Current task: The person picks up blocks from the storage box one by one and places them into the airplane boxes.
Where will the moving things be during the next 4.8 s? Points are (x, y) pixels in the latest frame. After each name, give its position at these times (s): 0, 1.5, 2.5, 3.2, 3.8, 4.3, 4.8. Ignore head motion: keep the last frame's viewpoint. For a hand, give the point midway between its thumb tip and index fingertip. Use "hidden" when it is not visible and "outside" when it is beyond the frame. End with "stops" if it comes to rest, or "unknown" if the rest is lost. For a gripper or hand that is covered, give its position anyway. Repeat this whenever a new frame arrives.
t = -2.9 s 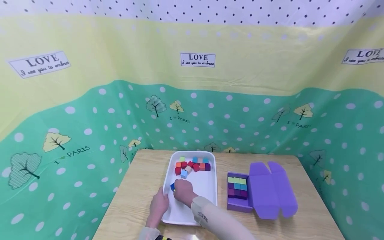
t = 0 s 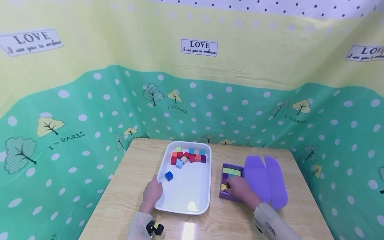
dark blue block: (169, 176) (169, 176) (193, 173) (232, 176) (234, 187) (233, 189) (232, 190)
left hand: (156, 181) (155, 184) (155, 185) (155, 184) (159, 175) stops
right hand: (225, 191) (170, 182) (190, 175) (229, 176) (233, 188) (231, 192) (230, 193)

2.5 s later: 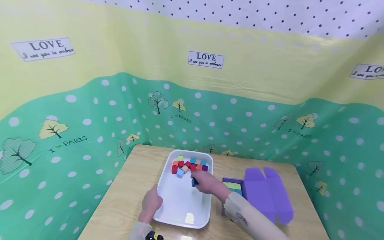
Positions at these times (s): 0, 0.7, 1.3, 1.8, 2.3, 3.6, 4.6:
dark blue block: (194, 182) (233, 187) (235, 199) (234, 201) (233, 202) hidden hidden
left hand: (154, 193) (155, 192) (160, 183) stops
right hand: (191, 184) (231, 187) (234, 200) (233, 204) (231, 205) (191, 181) (188, 172)

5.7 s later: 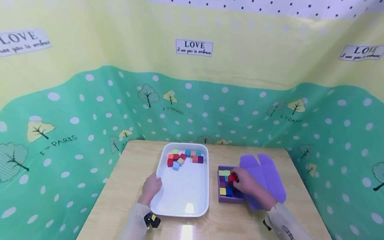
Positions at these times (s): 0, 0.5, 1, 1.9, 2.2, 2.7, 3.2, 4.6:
red block: (232, 178) (236, 187) (237, 189) (235, 190) (234, 191) hidden hidden (235, 195)
dark purple block: (200, 159) (200, 159) (200, 159) (200, 159) (200, 159) (200, 159) (200, 160) (219, 162)
right hand: (230, 180) (234, 190) (234, 193) (232, 196) (229, 196) (221, 188) (198, 165) (218, 165)

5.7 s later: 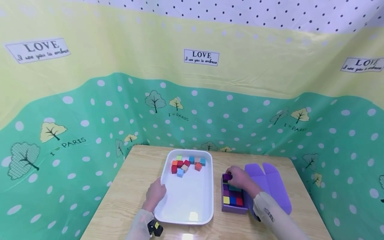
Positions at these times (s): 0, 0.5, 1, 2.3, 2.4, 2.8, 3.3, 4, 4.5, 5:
orange block: (198, 167) (198, 167) (198, 167) (198, 167) (198, 167) hidden hidden (227, 167) (235, 176) (233, 179)
right hand: (226, 180) (225, 181) (224, 182) (204, 176) (198, 174) (192, 172) (195, 169) (225, 171) (234, 178) (232, 181)

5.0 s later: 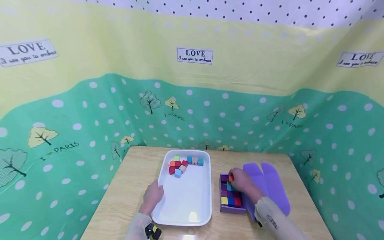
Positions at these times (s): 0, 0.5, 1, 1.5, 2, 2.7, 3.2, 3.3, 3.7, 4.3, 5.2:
teal block: (200, 161) (200, 161) (200, 161) (200, 161) hidden hidden hidden hidden (213, 169) (233, 172) (237, 176)
right hand: (230, 180) (227, 180) (226, 180) (206, 176) (192, 168) (195, 168) (197, 170) (200, 169) (212, 170) (232, 175) (236, 179)

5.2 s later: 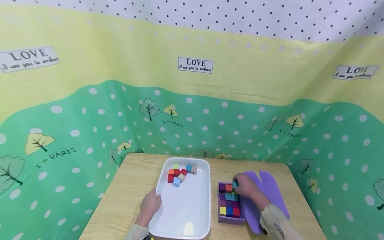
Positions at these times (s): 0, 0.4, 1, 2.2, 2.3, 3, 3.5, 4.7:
light blue block: (176, 182) (176, 182) (176, 182) (176, 182) (176, 182) (176, 182) hidden (211, 184)
right hand: (234, 187) (234, 187) (235, 190) (230, 190) (226, 188) (178, 186) (172, 191) (208, 185)

